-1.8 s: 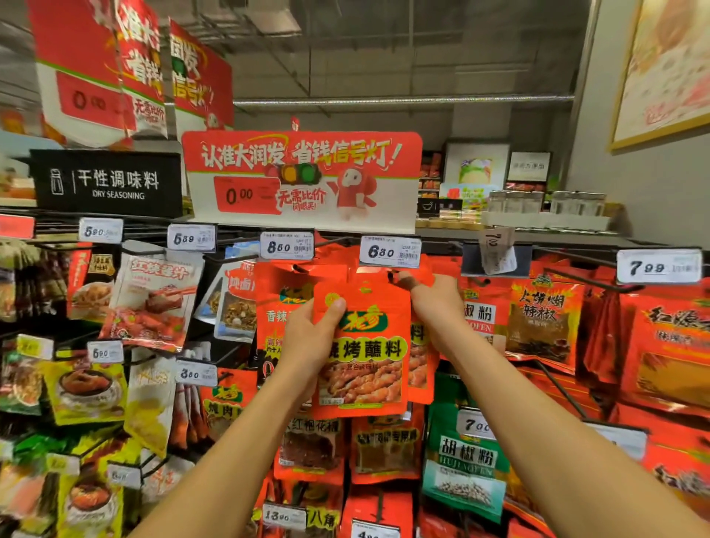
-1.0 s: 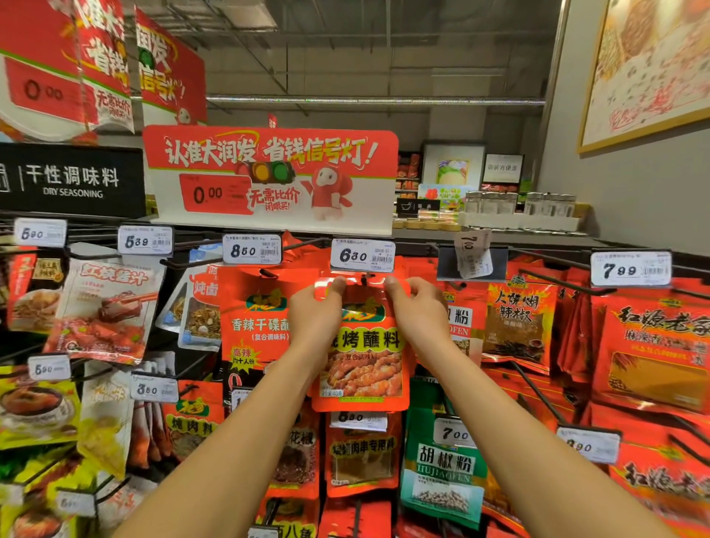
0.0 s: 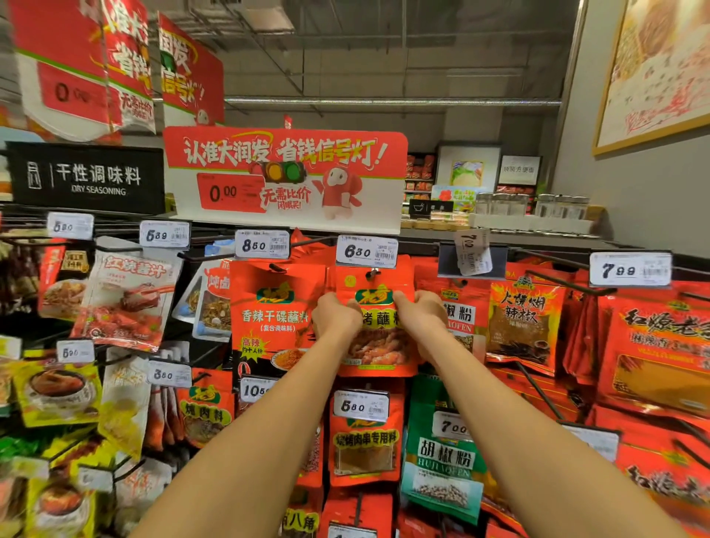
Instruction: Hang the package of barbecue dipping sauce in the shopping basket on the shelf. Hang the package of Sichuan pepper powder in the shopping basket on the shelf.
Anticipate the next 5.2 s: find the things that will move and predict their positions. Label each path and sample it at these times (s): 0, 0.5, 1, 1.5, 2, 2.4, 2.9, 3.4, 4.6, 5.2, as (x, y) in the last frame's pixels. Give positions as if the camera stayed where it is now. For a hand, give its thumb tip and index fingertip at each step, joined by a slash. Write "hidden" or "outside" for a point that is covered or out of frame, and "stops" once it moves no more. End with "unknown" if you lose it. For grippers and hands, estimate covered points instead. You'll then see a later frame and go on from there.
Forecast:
red Sichuan pepper powder packet: hidden hidden hidden hidden outside outside outside outside (399, 426) (428, 358)
red Sichuan pepper powder packet: hidden hidden hidden hidden hidden hidden outside outside (492, 416) (485, 343)
left hand: (353, 299)/(347, 304) (347, 344)/(354, 340) outside outside outside outside outside outside (385, 372)/(392, 374) (419, 299)/(414, 312)
right hand: (399, 288)/(404, 300) (453, 385)/(444, 392) outside outside outside outside outside outside (498, 351)/(490, 355) (480, 289)/(478, 302)

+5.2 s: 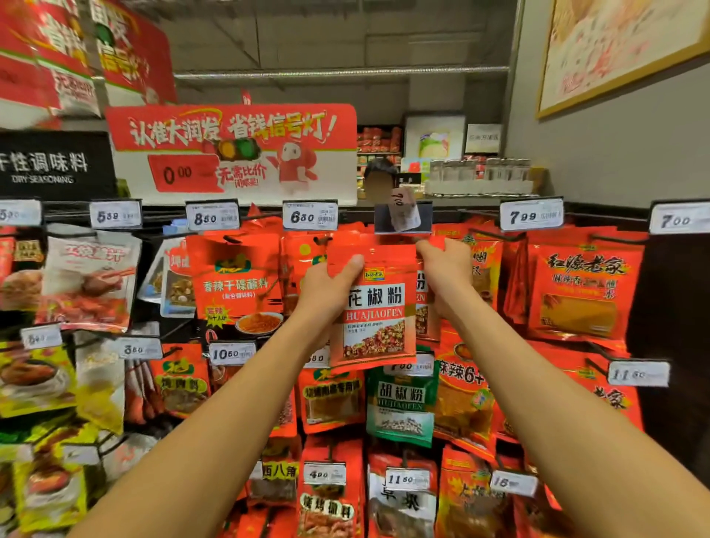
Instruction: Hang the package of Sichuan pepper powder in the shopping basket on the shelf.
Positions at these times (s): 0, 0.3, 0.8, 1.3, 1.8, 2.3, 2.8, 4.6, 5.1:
red Sichuan pepper powder packet: (373, 307) (372, 306) (379, 304) (403, 288) (396, 288) (396, 280) (398, 272) stops
left hand: (360, 256)/(359, 269) (357, 255)/(356, 266) (368, 257)/(369, 266) (389, 238)/(384, 248) (378, 242)/(366, 250) (381, 243)/(372, 257) (356, 302)/(367, 307) outside outside
right hand: (415, 243)/(413, 254) (417, 240)/(415, 256) (435, 236)/(437, 242) (422, 232)/(428, 253) (422, 248)/(433, 272) (420, 243)/(418, 260) (456, 311)/(450, 315) outside outside

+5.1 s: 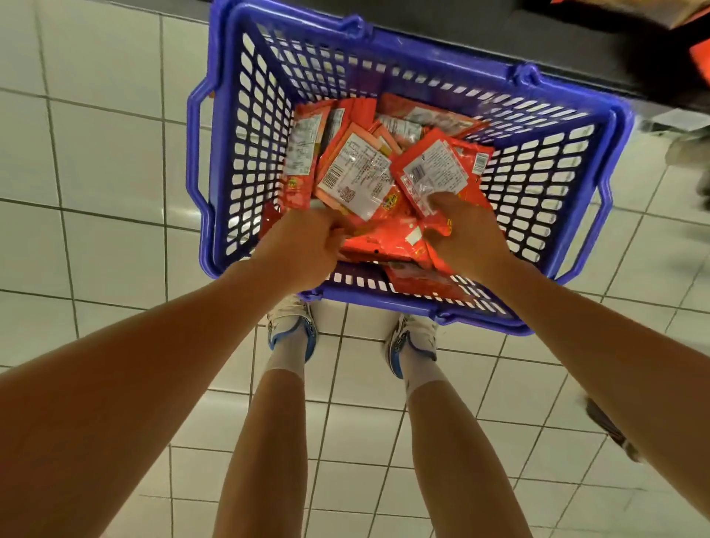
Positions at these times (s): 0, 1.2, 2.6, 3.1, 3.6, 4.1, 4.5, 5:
orange barbecue dipping sauce packet: (437, 186) outside hidden hidden hidden hidden hidden hidden

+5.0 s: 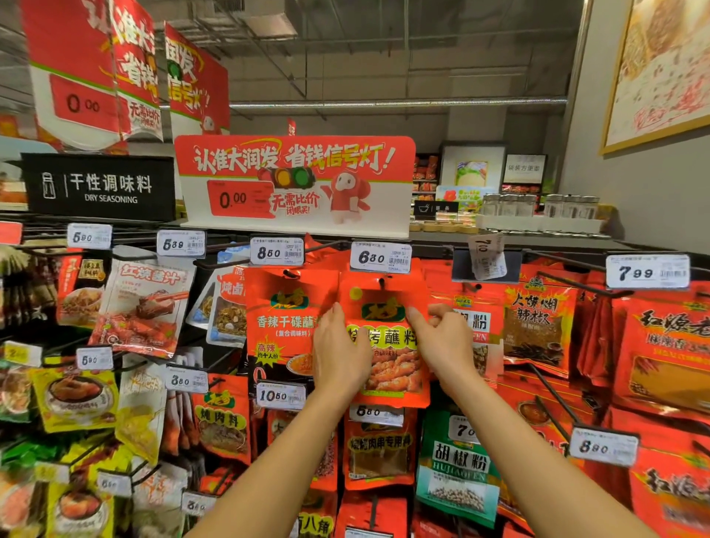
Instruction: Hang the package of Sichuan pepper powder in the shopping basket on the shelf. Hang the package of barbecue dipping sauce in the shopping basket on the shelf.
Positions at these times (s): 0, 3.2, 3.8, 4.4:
left hand: (361, 326)/(334, 304) outside outside outside
right hand: (409, 306)/(419, 320) outside outside outside

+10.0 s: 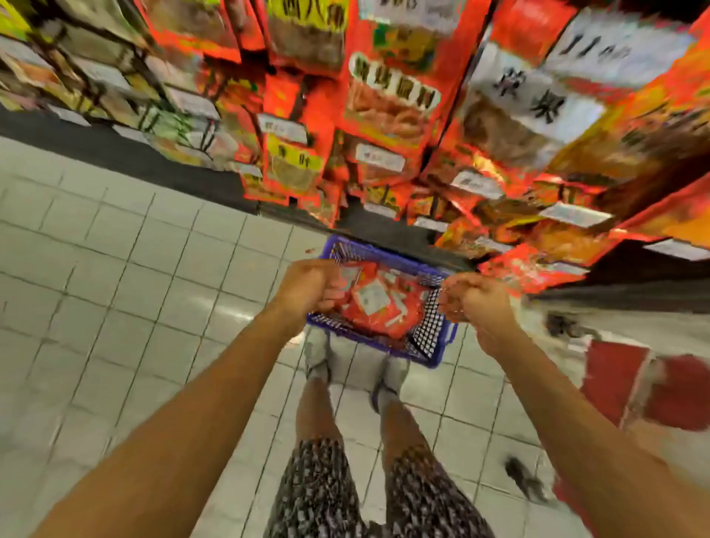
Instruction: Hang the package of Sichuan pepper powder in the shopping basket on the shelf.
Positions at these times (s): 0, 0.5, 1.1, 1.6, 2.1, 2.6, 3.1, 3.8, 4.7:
red Sichuan pepper powder packet: (373, 297) (373, 297) (372, 294) (348, 291) (325, 283) (333, 285) (333, 256) hidden hidden
red Sichuan pepper powder packet: hidden hidden hidden hidden (355, 286) (359, 293) (382, 259) hidden hidden
right hand: (454, 287)/(445, 289) (392, 322)/(393, 332) (383, 315)/(376, 295) (372, 291)/(371, 275) (364, 295)/(359, 290) (368, 284)/(365, 284) (394, 227)/(391, 229) unknown

